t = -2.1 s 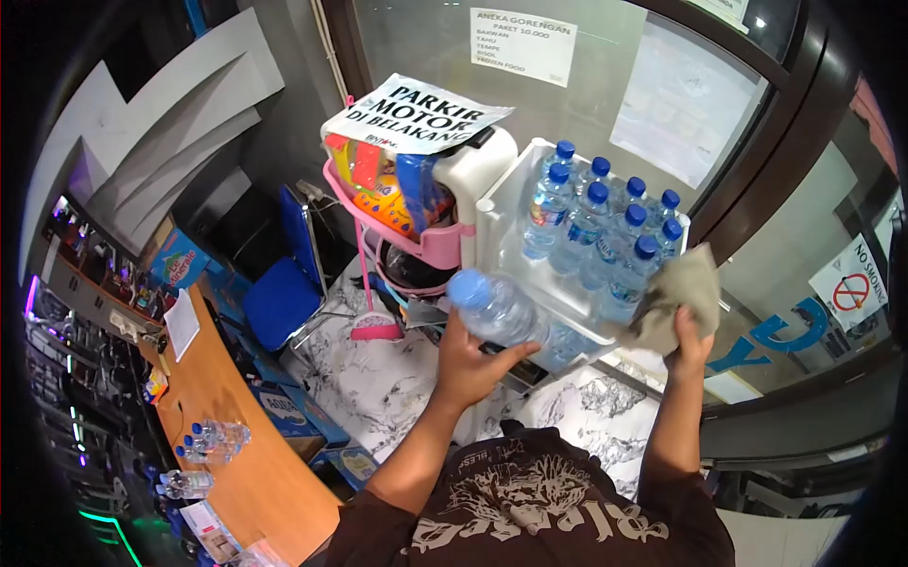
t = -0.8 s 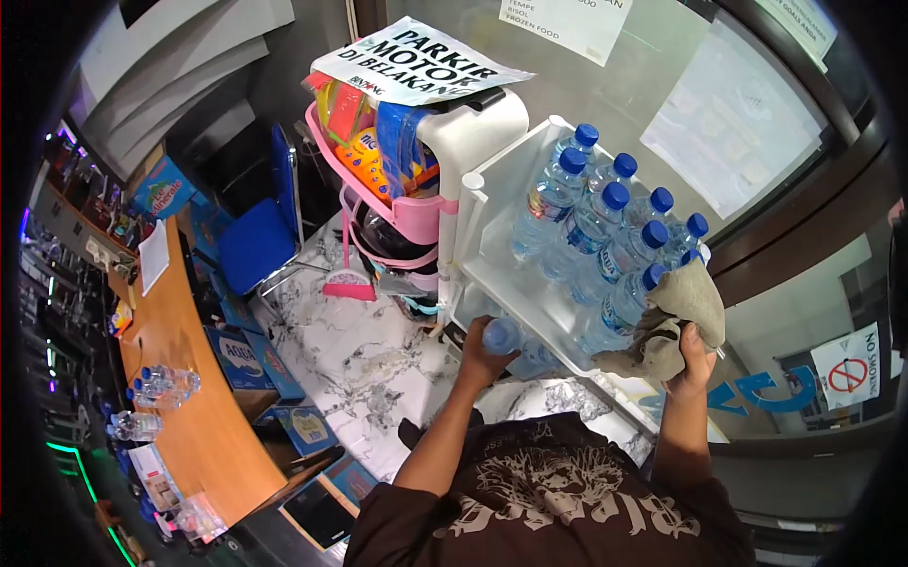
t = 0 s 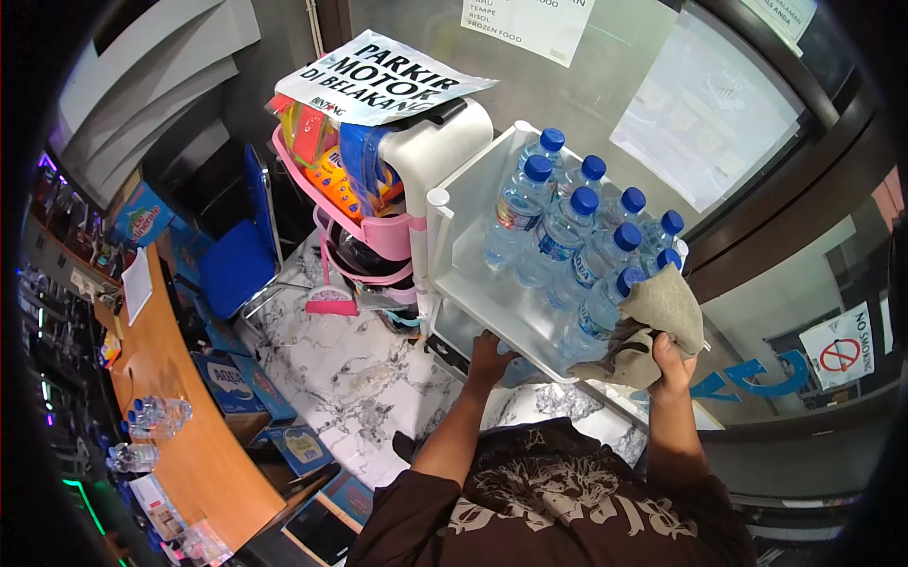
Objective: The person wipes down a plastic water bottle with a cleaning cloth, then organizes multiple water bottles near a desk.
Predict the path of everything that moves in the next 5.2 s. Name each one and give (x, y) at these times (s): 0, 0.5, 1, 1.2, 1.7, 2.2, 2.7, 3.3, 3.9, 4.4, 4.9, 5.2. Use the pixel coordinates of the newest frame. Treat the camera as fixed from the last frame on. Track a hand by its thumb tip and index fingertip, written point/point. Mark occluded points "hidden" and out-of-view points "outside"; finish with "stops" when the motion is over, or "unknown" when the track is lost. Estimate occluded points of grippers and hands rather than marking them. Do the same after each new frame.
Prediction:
grey-beige cleaning cloth: (653, 329) (651, 324) (656, 357) (422, 394) (238, 495) (168, 449) (168, 448) (178, 458) (135, 464) (153, 502) (181, 540) (143, 487)
water bottle with dark blue cap: (153, 427) (153, 427) (153, 427) (153, 427) (153, 427) (153, 427) (153, 427) (152, 440) (198, 510) (208, 511) (204, 507) (206, 521)
left hand: (518, 356)/(509, 330) (501, 363)/(480, 332) (389, 446)/(372, 430) (321, 477)/(307, 460) (262, 528)/(252, 515) (186, 487)/(176, 475) (143, 446)/(119, 440) (146, 442)/(131, 441) (154, 505)/(173, 494) (165, 507)/(185, 497) (161, 514)/(178, 492) (158, 522)/(174, 492)
right hand: (660, 340)/(658, 291) (655, 338)/(654, 289) (627, 371)/(645, 327) (416, 412)/(415, 374) (242, 510)/(241, 500) (169, 460)/(170, 453) (166, 460)/(170, 450) (176, 471)/(179, 456) (141, 477)/(131, 455) (161, 505)/(144, 490) (191, 535)/(171, 530) (160, 499)/(135, 483)

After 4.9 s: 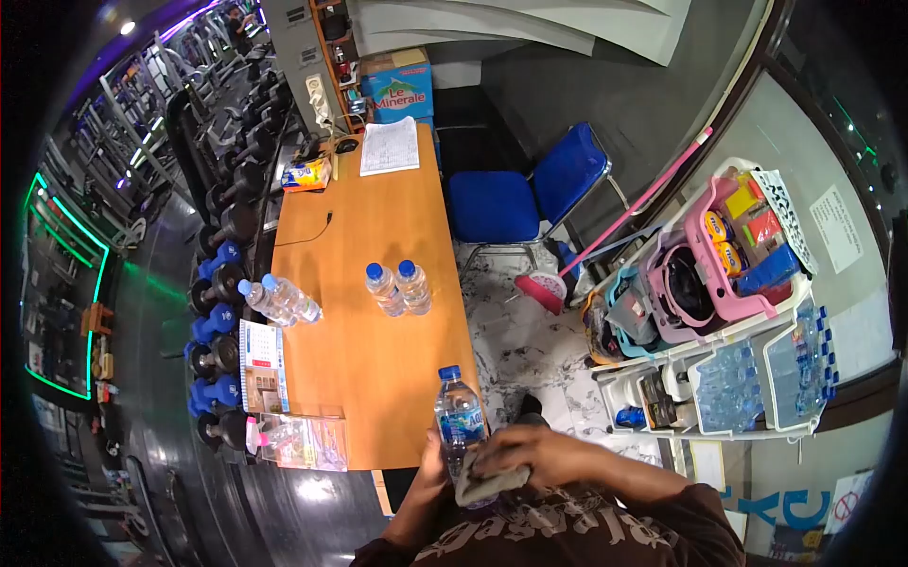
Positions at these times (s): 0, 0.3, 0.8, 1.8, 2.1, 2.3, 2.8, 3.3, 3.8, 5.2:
grey-beige cleaning cloth: (490, 479) (475, 392) (509, 383) (504, 448) (530, 385) (540, 426) (607, 386) (725, 394) (833, 420) (832, 415)
water bottle with dark blue cap: (464, 432) (474, 453) (475, 444) (461, 431) (499, 439) (498, 439) (564, 426) (676, 387) (796, 365) (817, 385)
left hand: (423, 428)/(462, 406) (429, 441)/(476, 407) (430, 449)/(474, 411) (453, 435)/(459, 413) (496, 455)/(500, 419) (493, 449)/(498, 419) (548, 417)/(556, 403) (658, 379)/(662, 358) (784, 370)/(787, 344) (803, 404)/(812, 372)
right hand: (520, 474)/(485, 463) (500, 418)/(474, 384) (527, 403)/(502, 371) (524, 460)/(506, 445) (524, 406)/(534, 391) (531, 447)/(532, 432) (593, 408)/(602, 387) (723, 418)/(728, 400) (834, 425)/(838, 414) (833, 420)/(832, 408)

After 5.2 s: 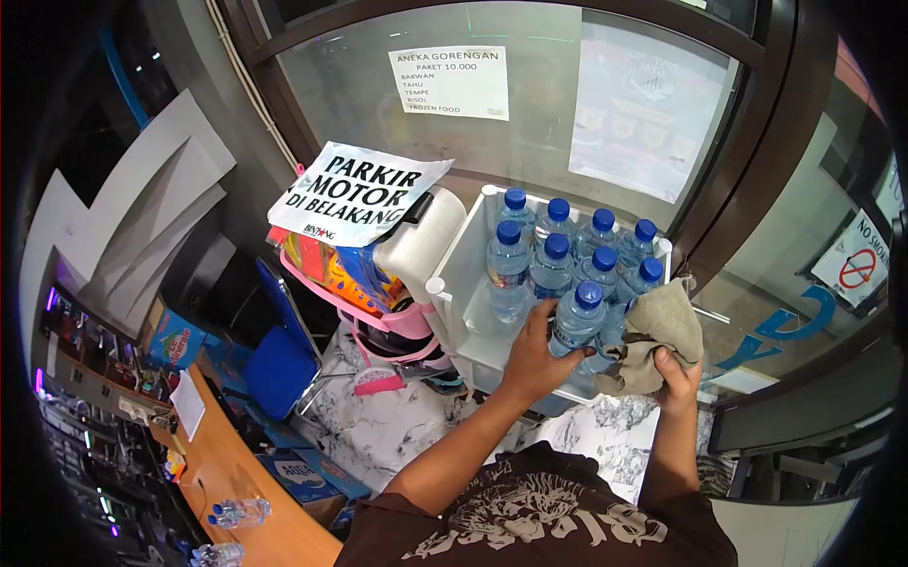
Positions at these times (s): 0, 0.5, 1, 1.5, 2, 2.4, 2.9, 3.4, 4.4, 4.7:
grey-beige cleaning cloth: (658, 335) (660, 331) (661, 335) (661, 337) (660, 340) (567, 364) (312, 464) (237, 526) (261, 527) (228, 529)
water bottle with dark blue cap: (236, 519) (236, 519) (236, 519) (236, 519) (236, 519) (236, 519) (236, 519) (236, 519) (234, 541) (243, 554)
left hand: (589, 354)/(559, 302) (577, 356)/(540, 302) (570, 354)/(549, 300) (570, 357)/(552, 300) (572, 367)/(546, 305) (503, 412)/(474, 352) (312, 510)/(289, 480) (230, 540)/(221, 534) (227, 542)/(223, 539) (223, 563)/(233, 551)
right hand: (660, 352)/(655, 312) (667, 347)/(666, 308) (672, 344)/(672, 307) (675, 344)/(672, 306) (659, 356)/(664, 322) (559, 387)/(566, 347) (317, 484)/(311, 459) (244, 537)/(240, 528) (265, 540)/(263, 526) (233, 541)/(225, 521)

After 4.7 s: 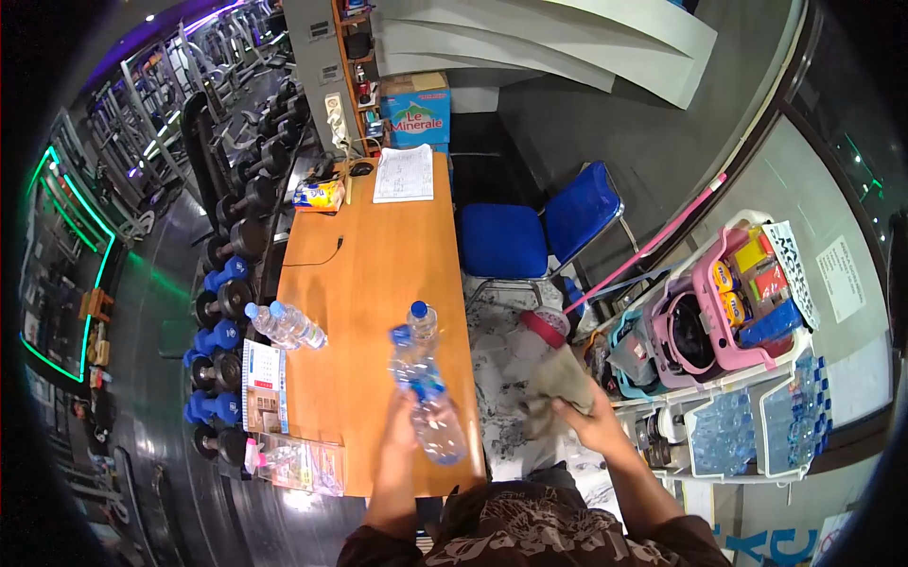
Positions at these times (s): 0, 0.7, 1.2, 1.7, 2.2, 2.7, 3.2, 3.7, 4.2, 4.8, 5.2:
grey-beige cleaning cloth: (558, 387) (515, 482) (555, 515) (628, 543) (663, 566) outside (693, 553) (747, 515) outside (711, 544) (718, 535)
water bottle with dark blue cap: (426, 394) (473, 410) (517, 425) (594, 485) (624, 516) (667, 510) (660, 504) (677, 515) (672, 500) (684, 498) (709, 498)
left hand: (404, 392)/(435, 388) (458, 410)/(488, 413) (509, 433)/(541, 434) (610, 512)/(628, 490) (633, 519)/(657, 502) (688, 535)/(685, 515) (677, 520)/(682, 505) (701, 511)/(703, 500) (696, 492)/(700, 492) (714, 482)/(726, 472) (744, 499)/(741, 473)
right hand: (554, 406)/(558, 375) (539, 495)/(516, 473) (572, 531)/(561, 518) (631, 558)/(639, 543) outside/(666, 563) outside (683, 564)/(702, 550) (733, 527)/(753, 507) outside/(693, 563) (698, 557)/(714, 538) (699, 562)/(709, 522)

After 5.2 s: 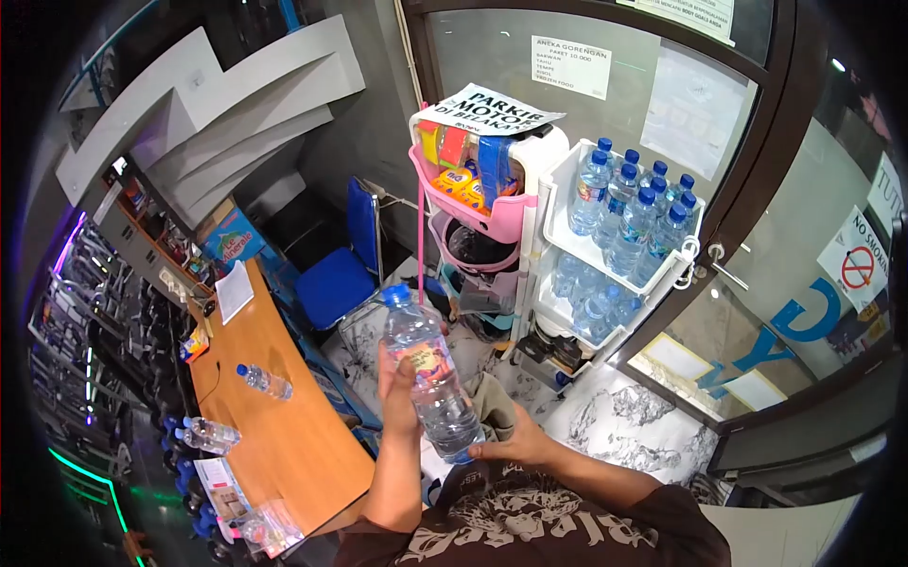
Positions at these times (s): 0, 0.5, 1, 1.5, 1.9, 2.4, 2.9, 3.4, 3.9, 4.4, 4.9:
grey-beige cleaning cloth: (492, 408) (462, 296) (460, 356) (529, 360) (689, 214) (685, 224) (687, 230) stops
water bottle with dark blue cap: (430, 374) (411, 356) (397, 339) (448, 264) (573, 192) (599, 197) (610, 202) stops
left hand: (399, 353)/(420, 329) (412, 371)/(412, 320) (388, 354)/(396, 311) (446, 273)/(441, 240) (587, 204)/(566, 173) (613, 213)/(594, 192) (626, 217)/(605, 191) (620, 227)/(596, 199) (617, 232)/(589, 192) (612, 234)/(597, 194) (611, 238)/(591, 192)
right hand: (468, 452)/(461, 398) (448, 299)/(464, 268) (442, 366)/(441, 370) (523, 371)/(519, 365) (696, 207)/(692, 199) (693, 217)/(684, 205) (699, 223)/(689, 209) stops

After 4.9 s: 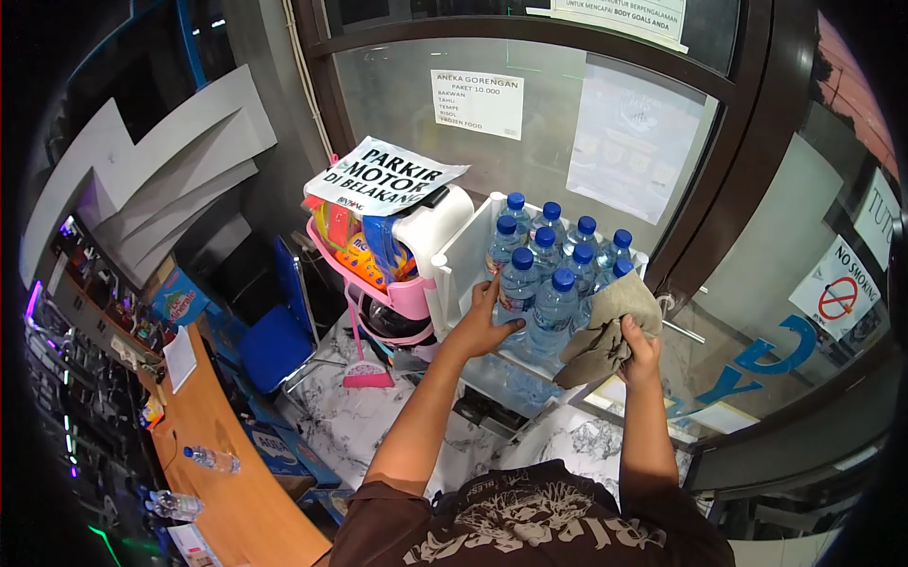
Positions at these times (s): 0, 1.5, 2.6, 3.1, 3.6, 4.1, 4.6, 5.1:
grey-beige cleaning cloth: (611, 326) (608, 328) (249, 454) (228, 471) (241, 474) (266, 484) (174, 489) (210, 515)
water bottle with light blue cap: (177, 502) (177, 502) (177, 502) (177, 502) (178, 500) (211, 520) (248, 531) (260, 528)
left hand: (522, 325)/(496, 269) (519, 320)/(485, 269) (211, 478)/(192, 463) (159, 495)/(140, 496) (170, 495)/(155, 499) (198, 519)/(185, 523) (189, 522)/(205, 506) (212, 530)/(222, 508)
right hand: (623, 320)/(619, 295) (618, 321)/(615, 298) (246, 460)/(250, 450) (227, 478)/(228, 468) (240, 481)/(243, 472) (259, 487)/(266, 476) (179, 501)/(169, 485) (226, 525)/(199, 512)

